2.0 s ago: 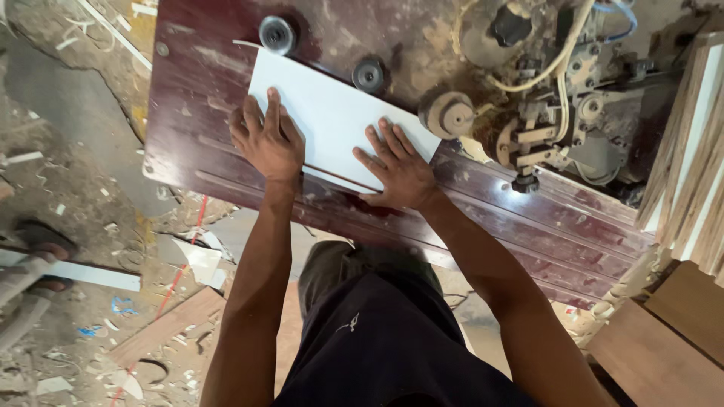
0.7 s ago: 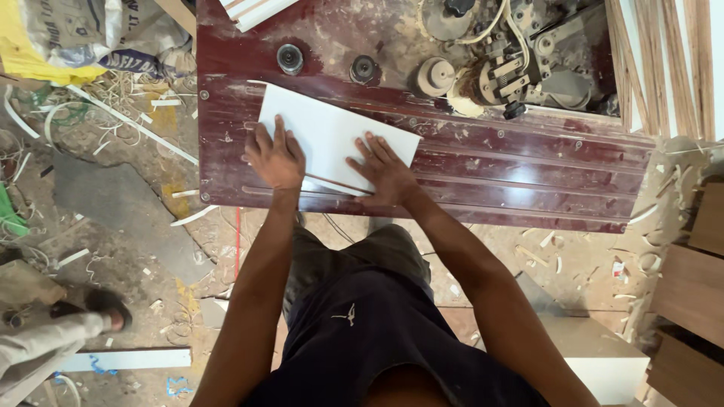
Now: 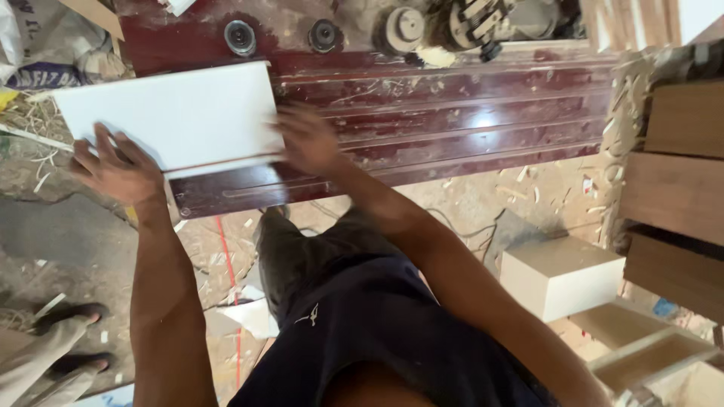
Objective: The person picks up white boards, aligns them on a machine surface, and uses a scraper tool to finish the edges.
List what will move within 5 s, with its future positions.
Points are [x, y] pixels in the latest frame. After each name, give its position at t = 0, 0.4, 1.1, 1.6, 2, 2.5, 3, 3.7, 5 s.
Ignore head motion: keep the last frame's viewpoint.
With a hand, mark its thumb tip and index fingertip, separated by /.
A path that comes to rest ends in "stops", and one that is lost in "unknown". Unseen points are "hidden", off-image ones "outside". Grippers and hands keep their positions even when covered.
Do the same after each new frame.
white board with brown stripe: [172, 122] [237, 152] [228, 154] [249, 162] [263, 164] [306, 156] [309, 189] [351, 169] outside
left hand: [118, 144]/[102, 128] [187, 158]/[170, 148] [182, 153]/[163, 143] [197, 141]/[151, 140] [150, 133]/[157, 127] [191, 147]/[199, 128] [277, 188]/[255, 172] [277, 155]/[280, 139] [161, 251]/[166, 251]
right hand: [278, 152]/[272, 123] [334, 80]/[346, 67] [355, 78]/[359, 57] [328, 146]/[337, 126] [372, 133]/[363, 123] [416, 119]/[410, 104] [393, 122]/[393, 104] [240, 183]/[233, 137] [418, 83]/[411, 70]

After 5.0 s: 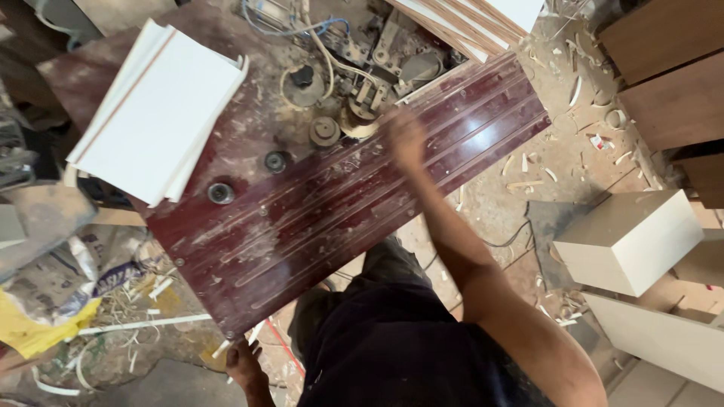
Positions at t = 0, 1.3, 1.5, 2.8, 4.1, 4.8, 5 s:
gray metal scraper: [420, 68] [420, 68] [405, 82] [332, 148] [356, 150] [375, 144] [374, 132]
left hand: [238, 332]/[242, 333] [422, 189]/[423, 189] [415, 197]/[417, 195] [334, 146]/[326, 143] [359, 144]/[351, 160] [387, 143]/[375, 147] [387, 130]/[376, 130]
right hand: [393, 112]/[384, 106] [398, 62]/[397, 30] [407, 49]/[408, 32] [450, 122]/[450, 106] [453, 132]/[450, 115] [450, 128]/[445, 113] [449, 126]/[443, 112]

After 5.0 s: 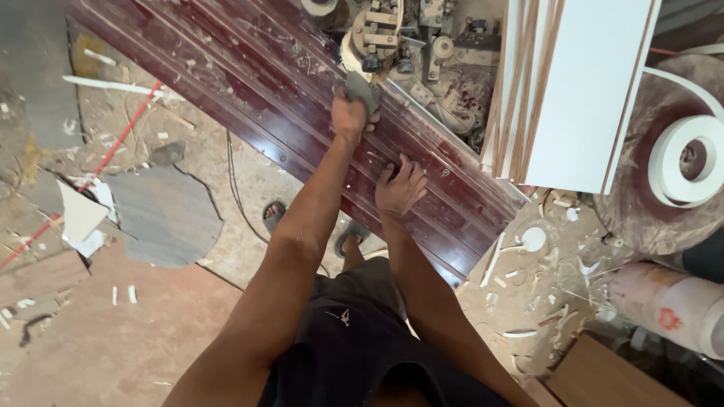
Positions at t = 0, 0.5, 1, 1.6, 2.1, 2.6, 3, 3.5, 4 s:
left hand: [358, 97]/[355, 87] [360, 102]/[356, 86] [356, 113]/[351, 90] [353, 98]/[349, 82] [358, 115]/[355, 90] [355, 92]/[347, 79] [361, 102]/[355, 78] [349, 91]/[346, 74] [365, 107]/[357, 79]

